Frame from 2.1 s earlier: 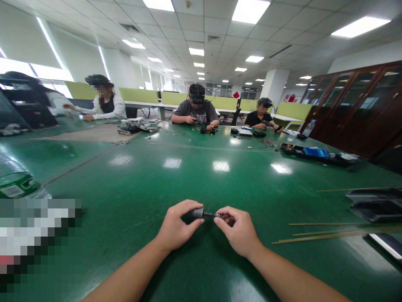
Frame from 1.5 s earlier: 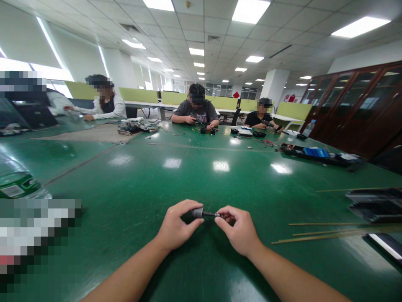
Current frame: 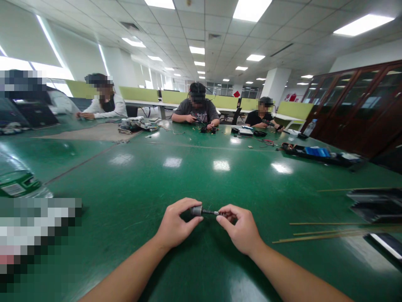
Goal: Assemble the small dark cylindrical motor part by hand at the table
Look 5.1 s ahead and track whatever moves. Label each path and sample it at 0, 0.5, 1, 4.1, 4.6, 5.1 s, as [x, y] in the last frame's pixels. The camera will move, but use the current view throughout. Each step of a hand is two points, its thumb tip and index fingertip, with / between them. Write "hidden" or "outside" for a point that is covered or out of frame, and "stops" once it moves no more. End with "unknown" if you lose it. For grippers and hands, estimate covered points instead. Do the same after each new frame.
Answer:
dark cylindrical motor part with grey sleeve and shaft: [197, 211] [195, 208] [184, 194] hidden hidden hidden
left hand: [200, 216]/[202, 206] [199, 213]/[200, 203] [188, 196]/[186, 186] unknown
right hand: [220, 216]/[219, 216] [219, 219]/[218, 218] [217, 220]/[216, 219] [217, 259]/[205, 252] [217, 263]/[205, 253] [213, 253]/[207, 244]

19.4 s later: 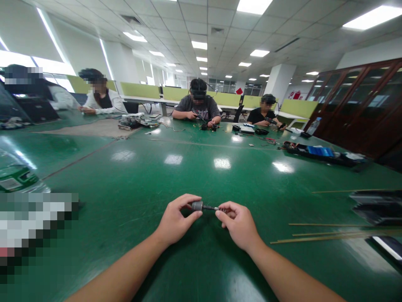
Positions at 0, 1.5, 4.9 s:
right hand: [218, 212]/[218, 212] [219, 212]/[219, 212] [215, 220]/[210, 244]

